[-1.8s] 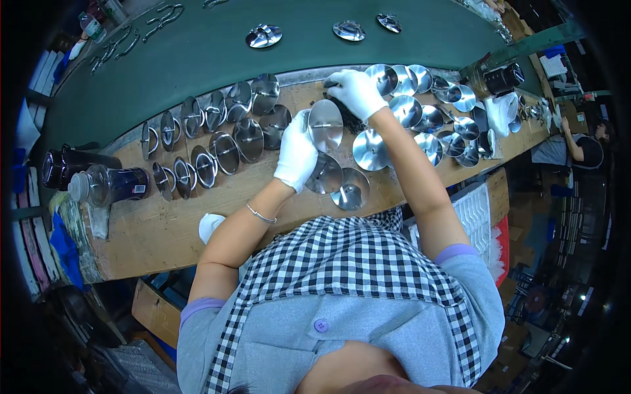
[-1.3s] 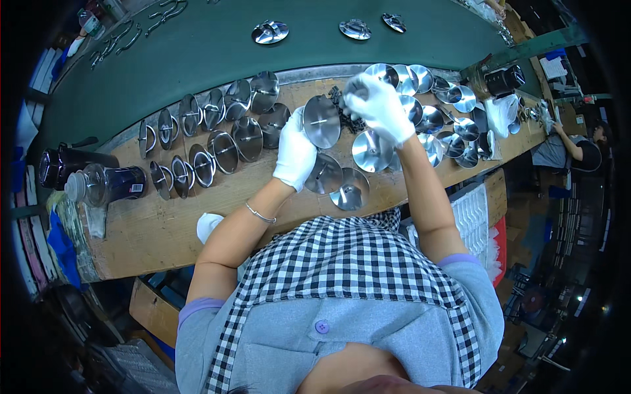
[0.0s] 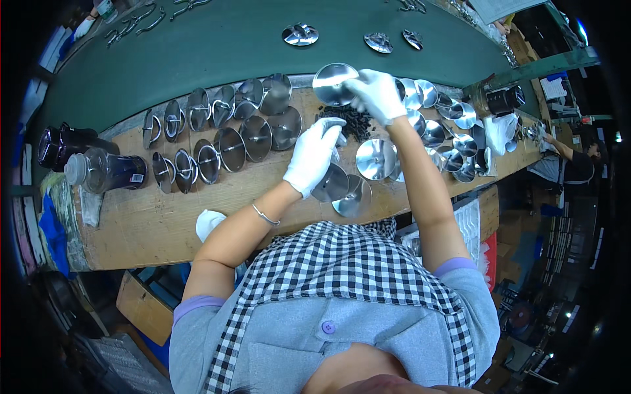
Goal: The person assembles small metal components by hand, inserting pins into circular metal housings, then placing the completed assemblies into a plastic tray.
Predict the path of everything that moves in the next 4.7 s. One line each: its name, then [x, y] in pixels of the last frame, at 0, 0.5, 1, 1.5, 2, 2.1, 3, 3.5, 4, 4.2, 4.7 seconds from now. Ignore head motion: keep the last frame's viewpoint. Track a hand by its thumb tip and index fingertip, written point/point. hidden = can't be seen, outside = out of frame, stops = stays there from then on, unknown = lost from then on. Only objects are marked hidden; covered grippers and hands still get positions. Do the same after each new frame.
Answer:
round steel lid with handle and pin: [335, 85] [308, 91] stops
round steel lid with handle and pin: [412, 39] [412, 40] [419, 56] [363, 95] [351, 133] [351, 139] [353, 140] [340, 133] [319, 121] [323, 120] [327, 126]
left hand: [338, 128]/[344, 123] [340, 138]/[348, 136] [337, 136]/[345, 133] [344, 126]/[343, 115] [325, 114]/[337, 119] [329, 118]/[340, 125] [324, 115]/[336, 120] [323, 121]/[326, 107] [306, 121]/[312, 109] [312, 118]/[315, 100] [312, 115]/[316, 102]
right hand: [347, 82]/[348, 85] [416, 33]/[422, 29] [423, 62]/[429, 60] [376, 111]/[376, 107] [363, 129]/[360, 116] [364, 124]/[360, 111] [362, 120]/[357, 121] [367, 107]/[363, 105] [363, 88]/[362, 83] [345, 116]/[339, 108] [335, 132]/[332, 121]

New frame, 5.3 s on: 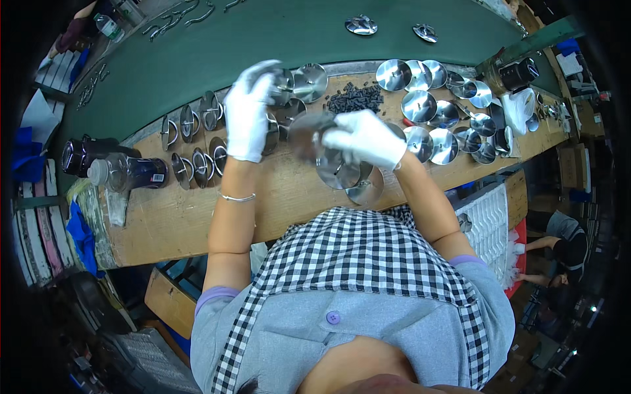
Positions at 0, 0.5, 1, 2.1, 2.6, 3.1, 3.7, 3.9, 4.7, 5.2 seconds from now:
round steel lid with handle and pin: [314, 138] [299, 178] stops
round steel lid with handle and pin: [425, 33] [425, 33] [406, 22] [296, 65] [281, 71] [304, 73] [305, 70] [330, 50] [340, 74] [340, 74]
round steel lid with handle and pin: [361, 26] [361, 26] [361, 26] [361, 26] [361, 26] [361, 26] [361, 26] [361, 26] [399, 28] [342, 30]
left hand: [275, 77]/[279, 66] [200, 205]/[163, 175] [251, 73]/[244, 56] [300, 54]/[294, 43] [269, 63]/[277, 56] [292, 65]/[293, 55] [299, 62]/[300, 52] [303, 56]/[299, 46] [256, 77]/[260, 69] [324, 53]/[317, 46]
right hand: [329, 140]/[331, 143] [396, 43]/[398, 37] [409, 29]/[413, 31] [338, 58]/[333, 57] [346, 80]/[343, 74] [324, 77]/[319, 68] [341, 56]/[338, 45] [347, 50]/[345, 52] [401, 22]/[414, 15] [353, 38]/[355, 42]

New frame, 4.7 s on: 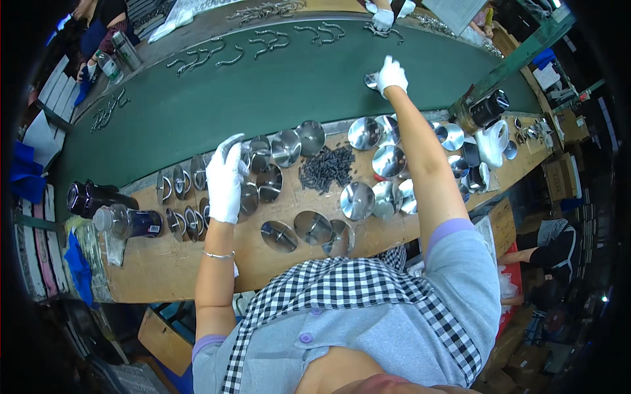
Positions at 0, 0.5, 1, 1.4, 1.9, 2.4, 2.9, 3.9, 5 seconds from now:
round steel lid with handle and pin: [375, 81] [312, 100] [307, 127] [302, 110] [302, 106] [304, 114] [295, 117] [297, 114] [294, 119]
left hand: [240, 144]/[245, 135] [299, 122]/[294, 112] [303, 126]/[295, 117] [272, 102]/[269, 83] [274, 95]/[269, 90] [301, 113]/[292, 104] [307, 124]/[295, 110] [301, 121]/[287, 110] [293, 127]/[279, 110]
right hand: [377, 74]/[390, 65] [325, 105]/[328, 107] [325, 125]/[323, 118] [320, 109]/[320, 106] [319, 109]/[319, 104] [315, 116]/[316, 106] [310, 111]/[309, 103] [311, 113]/[308, 101] [295, 112]/[293, 100]

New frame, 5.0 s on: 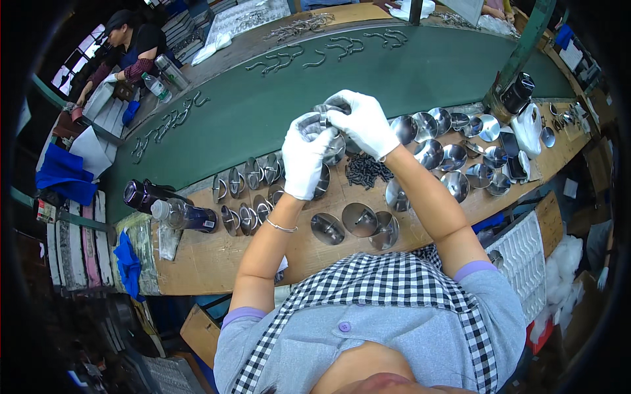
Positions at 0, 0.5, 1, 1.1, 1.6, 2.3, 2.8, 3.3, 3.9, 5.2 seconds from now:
round steel lid with handle and pin: [327, 114] [322, 119] [324, 117] [320, 119] [324, 122] [326, 125] [326, 120] [347, 116] [343, 126] [365, 141]
left hand: [333, 128]/[319, 115] [328, 135]/[313, 121] [326, 133]/[313, 120] [326, 136]/[313, 122] [329, 139]/[316, 124] [331, 142]/[316, 126] [315, 134]/[312, 121] [343, 135]/[324, 117] [331, 127]/[336, 121] [353, 132]/[357, 128]
right hand: [333, 115]/[330, 105] [328, 122]/[325, 112] [325, 122]/[325, 112] [323, 122]/[325, 115] [330, 123]/[324, 114] [330, 124]/[325, 115] [330, 131]/[324, 120] [352, 124]/[350, 114] [488, 137]/[485, 135] [453, 176]/[452, 172]

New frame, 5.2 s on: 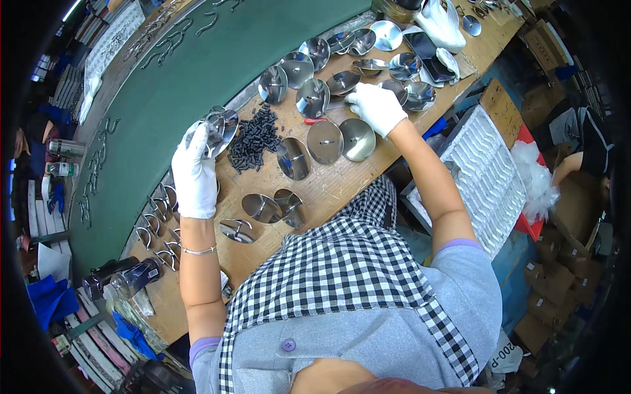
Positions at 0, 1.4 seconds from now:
right hand: [357, 106]/[354, 102] [279, 102]/[278, 90]

